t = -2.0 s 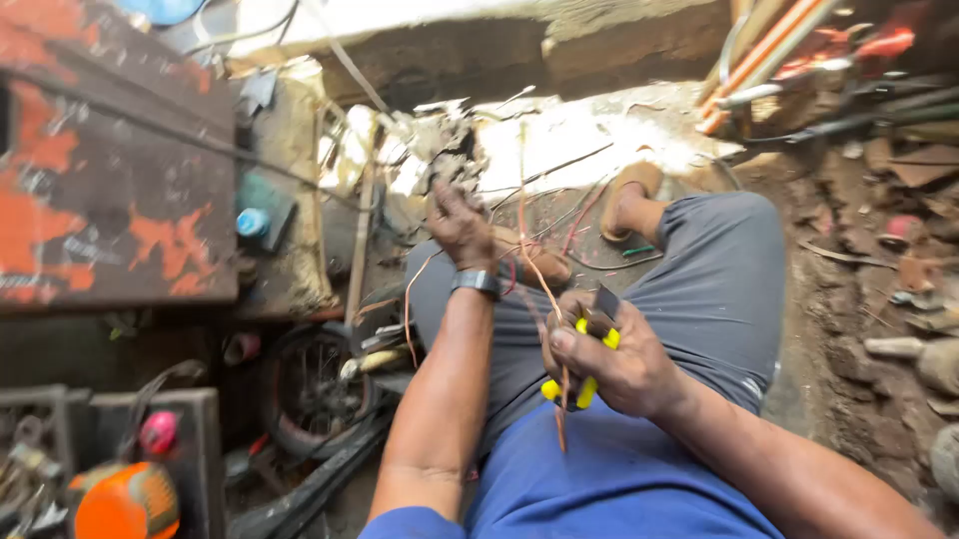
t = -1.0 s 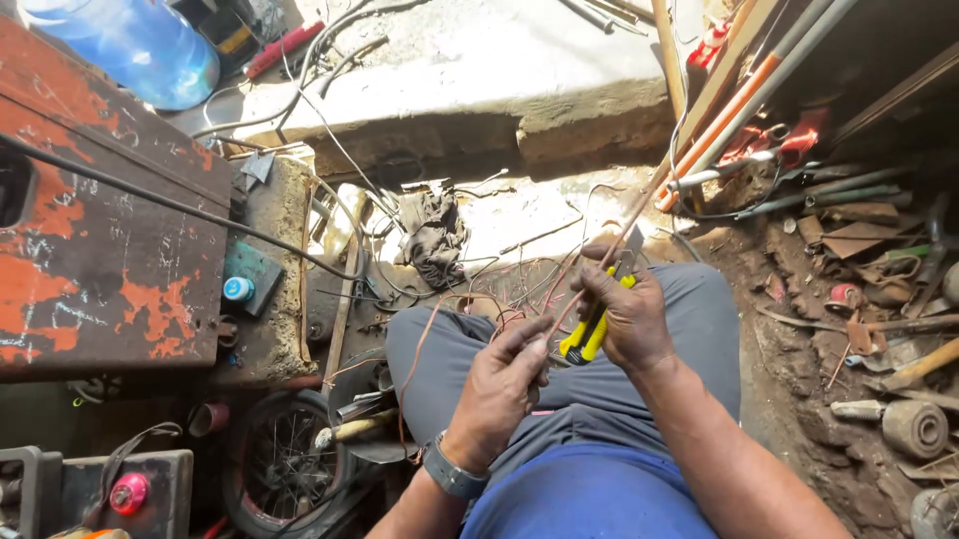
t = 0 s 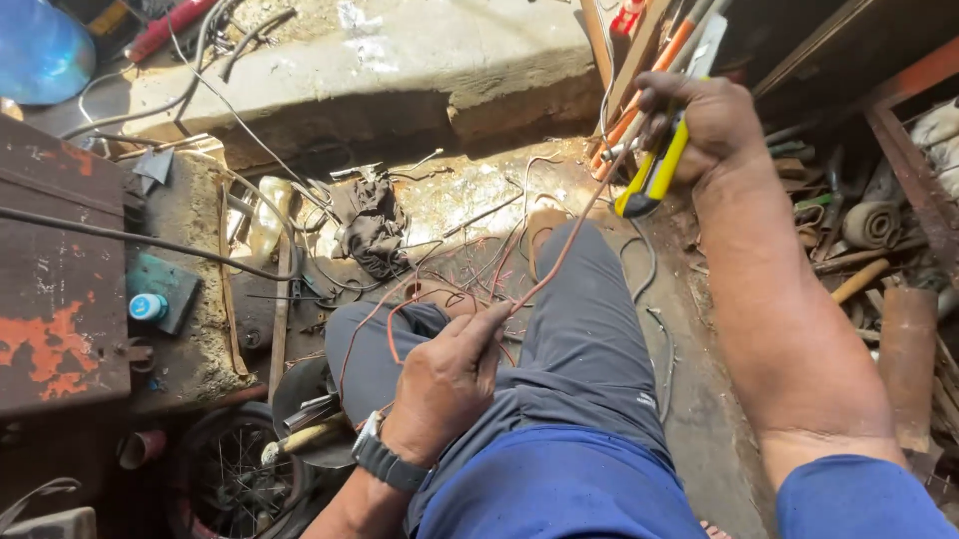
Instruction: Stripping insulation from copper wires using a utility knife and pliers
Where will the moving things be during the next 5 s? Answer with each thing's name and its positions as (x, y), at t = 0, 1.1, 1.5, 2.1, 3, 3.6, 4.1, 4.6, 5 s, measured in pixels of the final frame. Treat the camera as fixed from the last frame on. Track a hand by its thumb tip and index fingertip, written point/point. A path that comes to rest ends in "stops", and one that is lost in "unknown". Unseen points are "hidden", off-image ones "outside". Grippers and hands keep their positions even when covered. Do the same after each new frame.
yellow and black utility knife: (670, 127) (623, 262) (617, 306) (611, 367) (590, 297) (497, 331) (494, 337) (493, 336) (496, 324)
long red insulated copper wire: (542, 280) (540, 364) (470, 323) (428, 300) (442, 312) stops
left hand: (496, 339)/(506, 305) (497, 412)/(513, 400) (450, 358)/(465, 352) (424, 325)/(434, 306) (434, 342)/(443, 288) (426, 356)/(432, 316) (435, 358)/(444, 311) (433, 355)/(451, 306) (436, 351)/(452, 316)
right hand: (655, 77)/(645, 81) (616, 214)/(608, 227) (609, 264)/(603, 251) (592, 351)/(595, 325) (588, 312)/(585, 274) (478, 352)/(475, 308) (479, 354)/(472, 315) (481, 350)/(474, 314) (484, 335)/(476, 302)

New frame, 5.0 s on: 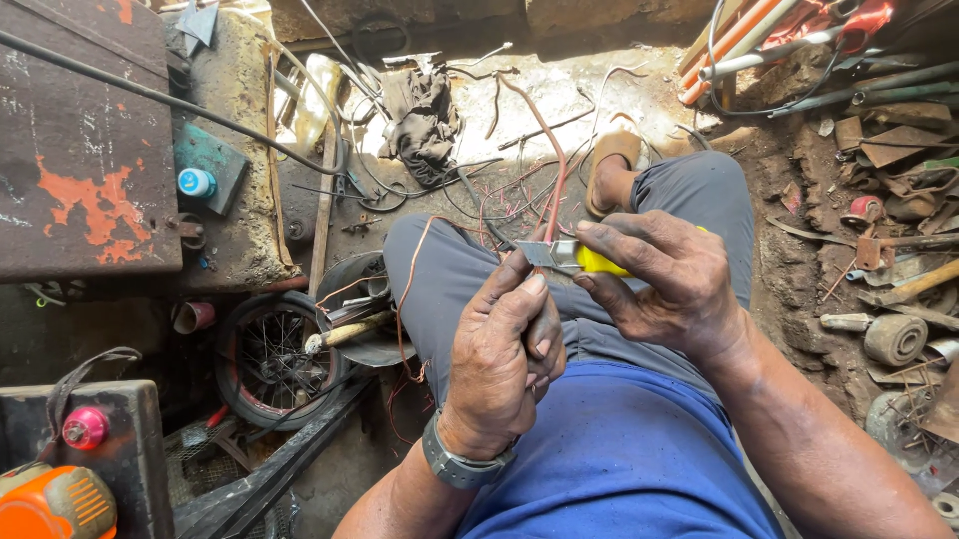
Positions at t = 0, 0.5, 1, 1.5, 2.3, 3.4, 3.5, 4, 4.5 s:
yellow and black utility knife: (602, 260) (728, 165) (602, 288) (600, 287) (689, 180) (618, 268) (619, 257) (686, 160) (657, 272)
long red insulated copper wire: (548, 237) (534, 270) (547, 262) (545, 269) (546, 280) (552, 260) (549, 266) (553, 291) (569, 279)
left hand: (532, 281)/(554, 244) (519, 320)/(542, 255) (523, 303)/(546, 255) (527, 313)/(548, 251) (533, 324)/(555, 262) (533, 318)/(542, 261) (527, 318)/(539, 257) (543, 341)/(563, 269) (552, 320)/(576, 252)
right hand: (583, 272)/(587, 231) (708, 161)/(717, 134) (569, 298)/(569, 267) (561, 301)/(563, 274) (659, 165)/(661, 153) (572, 279)/(576, 254) (576, 268)/(574, 241) (654, 148)/(659, 134) (618, 270)/(631, 236)

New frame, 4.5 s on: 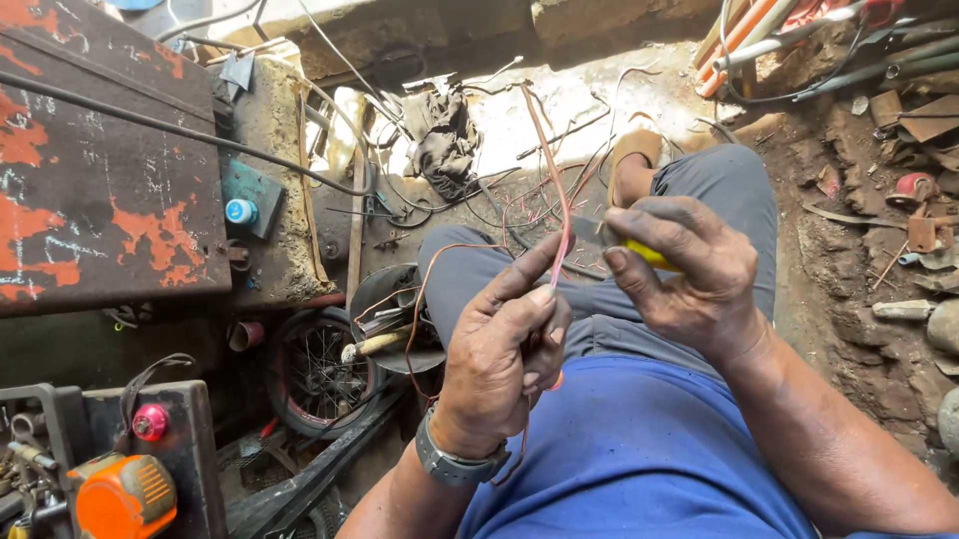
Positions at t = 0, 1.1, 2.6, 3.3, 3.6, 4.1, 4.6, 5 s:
yellow and black utility knife: (644, 250) (703, 156) (704, 213) (680, 264) (675, 266) (734, 178) (700, 243) (668, 229)
long red insulated copper wire: (559, 260) (608, 321) (637, 251) (638, 233) (636, 237) (663, 313) (640, 296) (594, 271)
left hand: (543, 298)/(565, 236) (573, 374)/(610, 307) (617, 276)/(637, 226) (613, 273)/(632, 218) (611, 277)/(631, 220) (627, 349)/(658, 303) (607, 303)/(659, 255) (555, 270)/(597, 245)
right hand: (609, 252)/(617, 218) (679, 147)/(679, 138) (668, 192)/(689, 152) (656, 259)/(648, 237) (649, 263)/(640, 241) (703, 157)/(704, 166) (720, 221)/(677, 195) (659, 166)/(645, 193)

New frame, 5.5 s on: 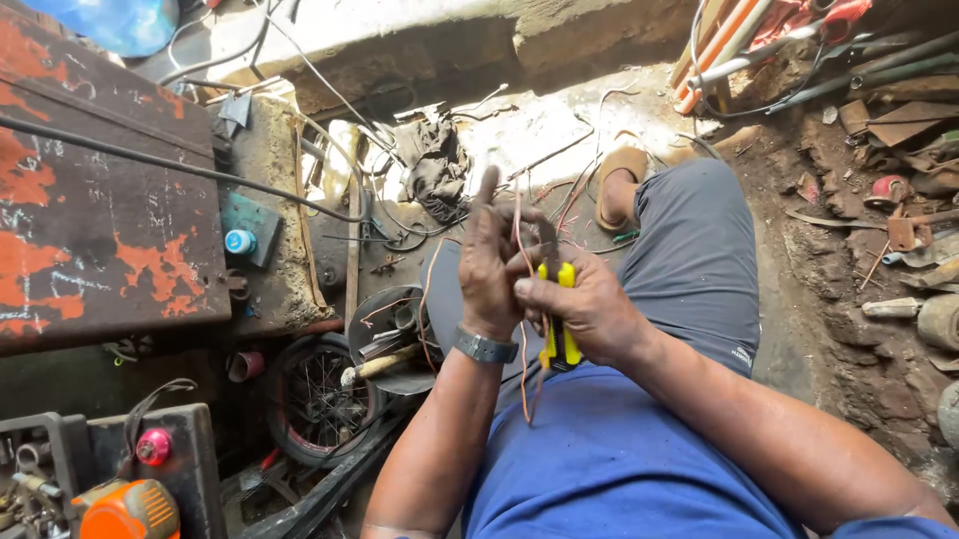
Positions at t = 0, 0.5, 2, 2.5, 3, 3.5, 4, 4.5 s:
yellow and black utility knife: (556, 302) (583, 331) (658, 252) (671, 238) (705, 230) (711, 237) (607, 264) (589, 283)
long red insulated copper wire: (526, 262) (520, 257) (572, 291) (515, 289) (565, 283) (556, 282) (525, 273) (542, 273)
left hand: (485, 210)/(490, 170) (435, 174)/(416, 167) (538, 329)/(548, 319) (451, 326)/(461, 315) (545, 303)/(562, 279) (543, 305)/(558, 275) (518, 300)/(524, 251) (530, 310)/(542, 255)
right hand: (520, 288)/(516, 268) (554, 330)/(539, 307) (628, 269)/(646, 268) (643, 246)/(652, 244) (674, 241)/(690, 219) (675, 237)/(686, 215) (584, 277)/(587, 239) (566, 298)/(554, 266)

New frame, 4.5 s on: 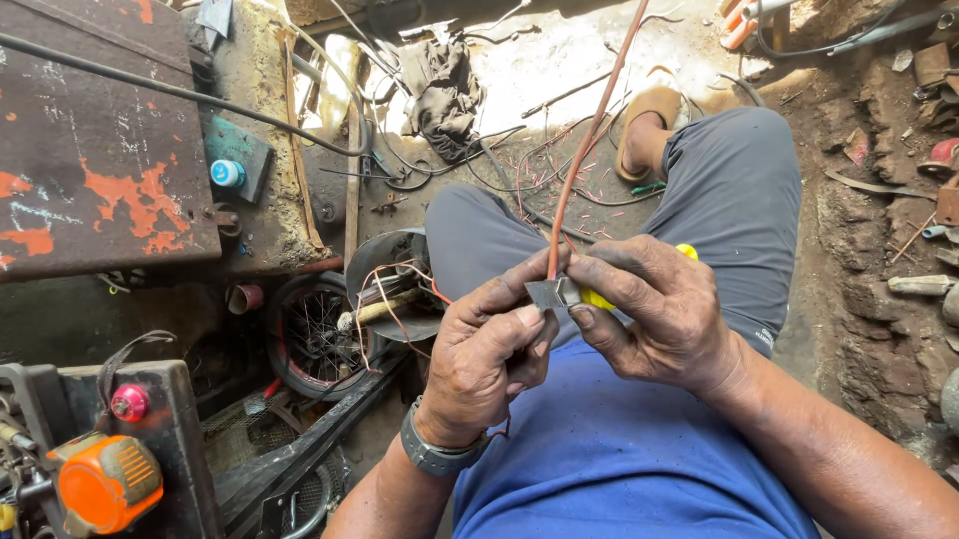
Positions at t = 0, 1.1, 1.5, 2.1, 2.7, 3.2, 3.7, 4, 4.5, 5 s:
yellow and black utility knife: (607, 287) (603, 258) (671, 210) (610, 277) (638, 220) (604, 283) (639, 222) (614, 269) (619, 272) (609, 243)
long red insulated copper wire: (551, 269) (551, 245) (539, 271) (554, 261) (558, 280) (556, 260) (568, 276) (570, 249) (560, 256) (550, 262)
left hand: (534, 313)/(554, 247) (538, 291)/(548, 227) (536, 319)/(546, 246) (546, 317)/(558, 242) (552, 321)/(555, 249) (550, 317)/(556, 238) (562, 317)/(567, 247) (558, 307)/(556, 250) (552, 312)/(553, 242) (544, 299)/(545, 234)
right hand: (578, 303)/(567, 265) (574, 268)/(563, 239) (644, 204)/(641, 185) (570, 288)/(565, 252) (608, 215)/(611, 194) (576, 291)/(563, 258) (609, 220)/(607, 197) (586, 274)/(579, 245) (585, 277)/(578, 248) (577, 241)/(577, 224)

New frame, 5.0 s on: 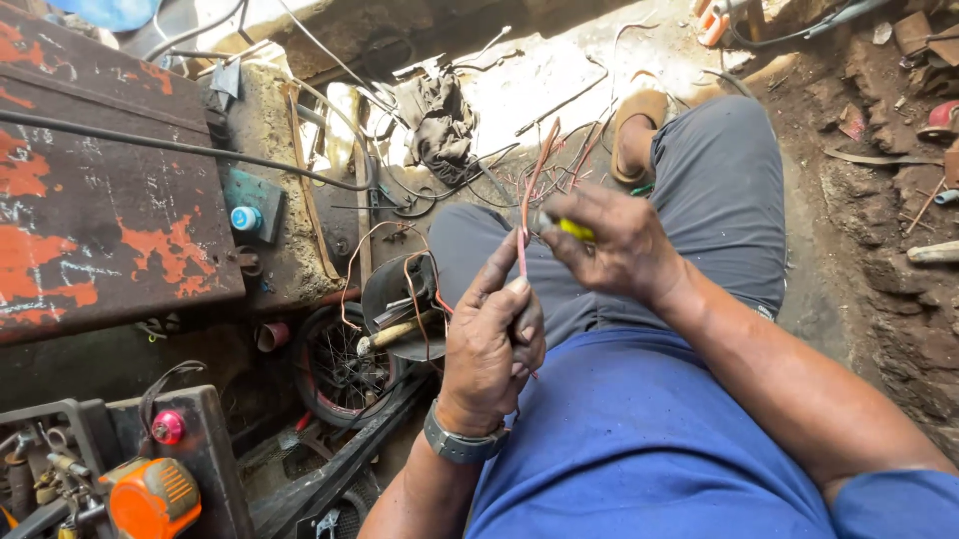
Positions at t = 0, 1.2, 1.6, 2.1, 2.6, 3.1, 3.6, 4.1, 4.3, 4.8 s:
yellow and black utility knife: (574, 228) (541, 265) (564, 267) (558, 286) (546, 282) (548, 282) (600, 180) (758, 77) (713, 108) (731, 148)
long red insulated copper wire: (521, 252) (501, 222) (519, 205) (521, 250) (489, 228) (479, 222) (510, 172) (612, 203) (647, 270) (634, 275)
left hand: (519, 285)/(516, 226) (480, 207)/(484, 151) (481, 154)/(500, 135) (455, 158)/(494, 151) (469, 166)/(481, 158) (412, 102)/(444, 81) (490, 162)/(511, 148) (577, 249)/(593, 231) (625, 298)/(649, 283) (608, 298)/(634, 281)
right hand: (544, 229)/(543, 213) (509, 286)/(516, 271) (526, 259)/(540, 272) (523, 296)/(535, 295) (505, 296)/(517, 306) (513, 266)/(526, 298) (609, 111)/(581, 93) (734, 41)/(756, 39) (696, 111)/(702, 104) (709, 141)/(711, 148)

